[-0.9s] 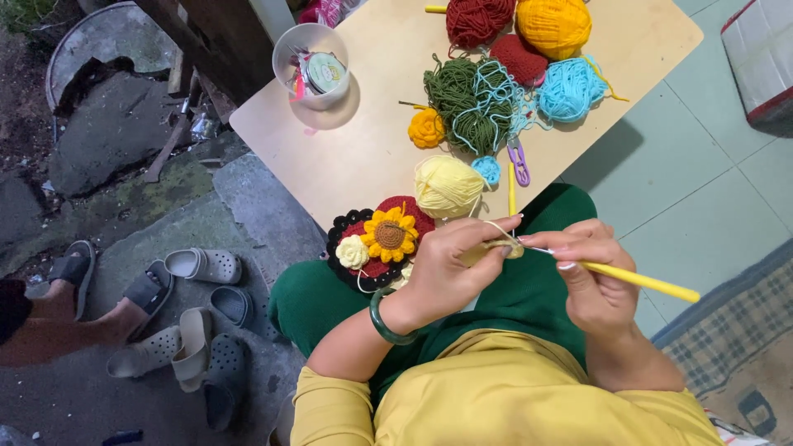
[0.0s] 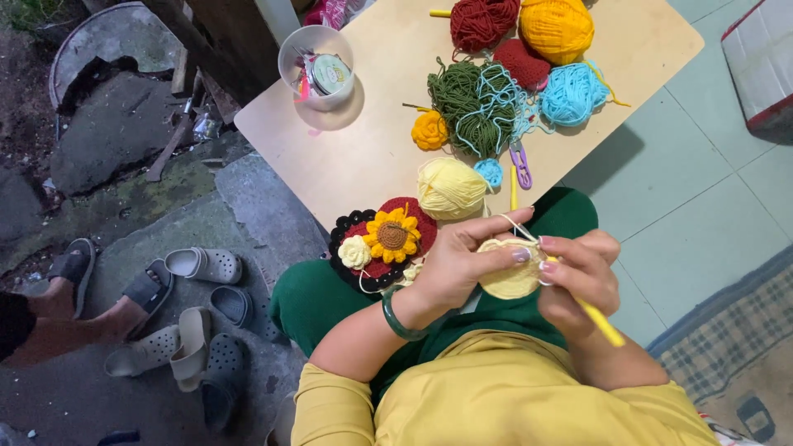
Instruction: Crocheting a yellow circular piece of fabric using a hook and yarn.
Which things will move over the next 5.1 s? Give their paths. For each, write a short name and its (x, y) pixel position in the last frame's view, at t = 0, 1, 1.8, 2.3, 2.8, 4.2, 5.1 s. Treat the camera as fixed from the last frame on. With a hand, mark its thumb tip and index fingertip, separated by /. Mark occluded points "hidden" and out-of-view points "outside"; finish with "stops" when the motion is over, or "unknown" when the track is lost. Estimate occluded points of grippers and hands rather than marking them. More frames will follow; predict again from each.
yellow-handled crochet hook: (587, 306) (591, 305) (596, 260) (617, 254) (618, 262) (600, 273) (562, 268)
pale yellow crocheted circle: (509, 269) (506, 272) (501, 263) (500, 253) (500, 251) (503, 257) (487, 234)
left hand: (525, 256)/(522, 210) (529, 268)/(526, 219) (522, 266)/(524, 228) (514, 254)/(520, 225) (512, 249)/(519, 231) (514, 247)/(523, 216) (503, 223)/(511, 207)
right hand: (550, 277)/(537, 273) (556, 288)/(540, 287) (569, 260)/(556, 256) (583, 251)/(570, 255) (569, 254)/(559, 256) (560, 260)/(546, 258) (533, 232)/(521, 242)

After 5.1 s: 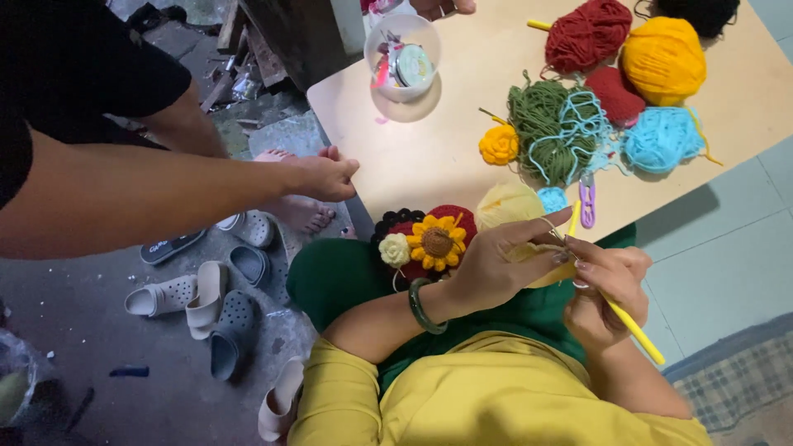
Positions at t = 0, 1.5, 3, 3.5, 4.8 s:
yellow-handled crochet hook: (617, 310) (633, 240) (626, 271) (594, 298) (651, 268)
pale yellow crocheted circle: (543, 263) (515, 256) (509, 243) (530, 256) (529, 254)
left hand: (562, 254)/(573, 240) (531, 251)/(535, 241) (527, 239)/(536, 224) (547, 247)/(545, 212) (539, 245)/(547, 226)
right hand: (590, 267)/(574, 275) (610, 246)/(600, 243) (561, 252)/(557, 246) (562, 258)/(554, 256) (614, 261)/(600, 257)

